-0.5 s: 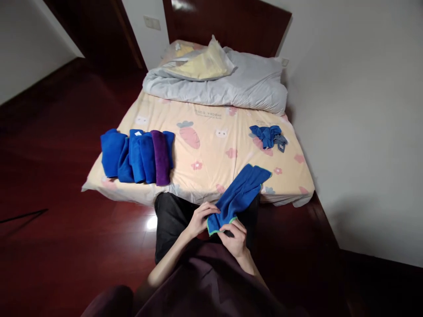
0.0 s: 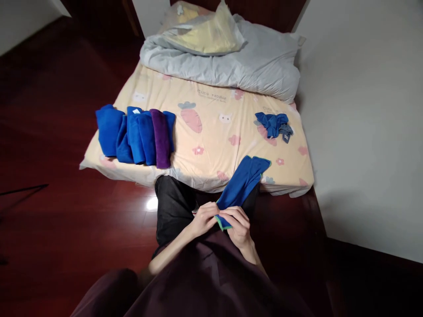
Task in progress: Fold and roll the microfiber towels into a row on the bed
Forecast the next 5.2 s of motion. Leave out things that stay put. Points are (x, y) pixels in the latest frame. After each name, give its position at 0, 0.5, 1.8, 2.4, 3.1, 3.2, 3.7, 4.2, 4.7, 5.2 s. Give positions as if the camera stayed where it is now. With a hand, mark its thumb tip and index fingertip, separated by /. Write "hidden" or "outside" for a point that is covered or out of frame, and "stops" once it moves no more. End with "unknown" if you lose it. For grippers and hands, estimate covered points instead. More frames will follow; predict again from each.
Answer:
blue microfiber towel with green trim: (241, 187) (248, 220) (241, 196) (217, 182) (235, 150) (244, 130) (234, 137) (229, 151) (228, 154) (227, 154)
left hand: (222, 215)/(222, 219) (224, 214)/(223, 212) (158, 153)/(157, 152) (113, 155)/(108, 154) (181, 91)/(174, 102) (175, 69)/(171, 82) (177, 134)/(178, 134) (177, 165)/(179, 166) (175, 170)/(177, 172) (213, 160)/(211, 163)
right hand: (227, 217)/(218, 215) (316, 230)/(293, 231) unknown

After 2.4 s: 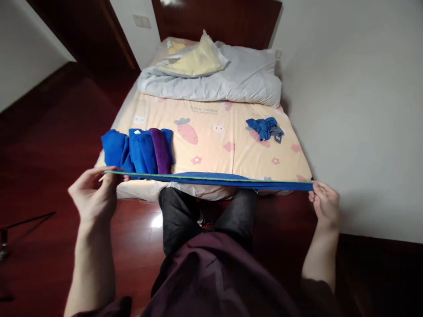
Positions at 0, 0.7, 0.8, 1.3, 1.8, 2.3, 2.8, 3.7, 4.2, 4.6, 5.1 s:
blue microfiber towel with green trim: (211, 180) (227, 153) (233, 135) (226, 143) (225, 156) (224, 160) (223, 160) (221, 157) (224, 150) stops
left hand: (121, 166)/(116, 168) (174, 109)/(169, 119) (167, 92)/(165, 103) (175, 146)/(175, 147) (177, 176)/(179, 177) (176, 181)/(178, 183) (211, 167)/(210, 171) stops
right hand: (312, 183)/(311, 182) (302, 127)/(304, 133) (312, 117)/(312, 123) (278, 149)/(281, 153) (263, 175)/(263, 176) (264, 177)/(263, 176) (245, 166)/(245, 163) (258, 139)/(258, 138) (241, 149)/(240, 145) (238, 157)/(237, 151) (247, 161)/(248, 155)

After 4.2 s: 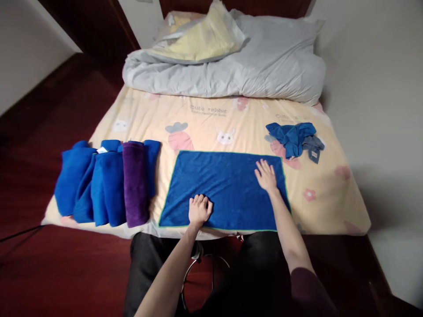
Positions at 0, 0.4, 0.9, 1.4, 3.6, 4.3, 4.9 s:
left hand: (208, 200)/(208, 206) (208, 200)/(207, 205) (208, 200)/(207, 206) (209, 200)/(208, 204) (255, 218)/(262, 209) (190, 164)/(188, 154) (190, 198)/(191, 186)
right hand: (255, 171)/(255, 163) (250, 186)/(250, 175) (263, 194)/(265, 183) (266, 188)/(270, 179) (232, 205)/(237, 192) (235, 206)/(242, 194) (235, 206)/(242, 194)

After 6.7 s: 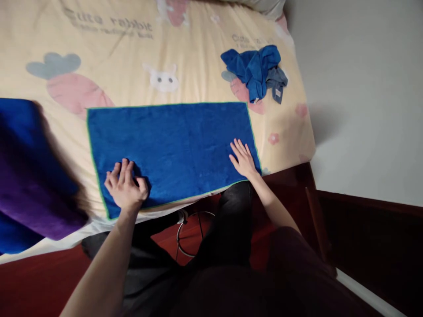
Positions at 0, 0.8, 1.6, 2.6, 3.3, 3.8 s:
blue microfiber towel with green trim: (180, 153) (180, 153) (180, 153) (195, 154) (193, 150) (190, 146)
left hand: (142, 178)/(134, 162) (128, 209)/(118, 191) (129, 239)/(131, 223) (184, 118)/(187, 117) (188, 98)/(185, 94) (179, 90)/(180, 86)
right hand: (233, 152)/(232, 140) (239, 202)/(235, 196) (197, 202)/(197, 200) (202, 196)/(202, 200) (202, 193)/(198, 194) (200, 193)/(194, 193)

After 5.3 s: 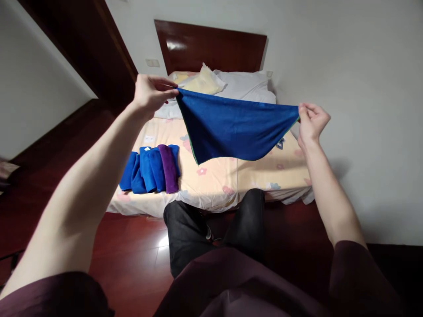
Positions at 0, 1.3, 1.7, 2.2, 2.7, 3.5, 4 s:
blue microfiber towel with green trim: (233, 128) (226, 152) (224, 141) (222, 166) (222, 170) (221, 172) (221, 176)
left hand: (180, 92)/(177, 87) (192, 133)/(190, 130) (192, 149)/(188, 147) (196, 179)/(192, 177) (193, 189)/(191, 189) (200, 167)/(195, 168) (200, 155)/(198, 155)
right hand: (300, 101)/(298, 105) (261, 133)/(266, 136) (254, 153)/(258, 154) (245, 179)/(253, 179) (248, 185)/(258, 184) (243, 168)/(250, 168) (240, 156)/(243, 155)

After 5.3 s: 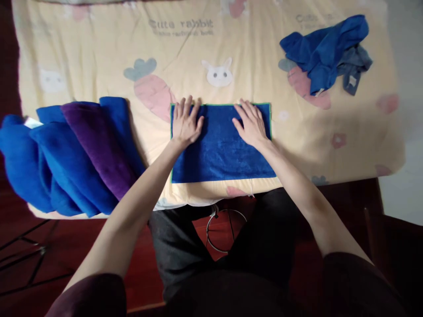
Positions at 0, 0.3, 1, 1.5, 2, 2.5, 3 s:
left hand: (202, 116)/(196, 102) (202, 118)/(195, 105) (209, 173)/(203, 155) (174, 191)/(176, 176) (177, 181)/(186, 170) (178, 172)/(180, 167) (179, 176)/(179, 166)
right hand: (238, 119)/(237, 104) (244, 117)/(246, 103) (231, 166)/(230, 149) (278, 177)/(274, 167) (274, 178)/(265, 165) (276, 172)/(269, 165) (275, 172)/(266, 167)

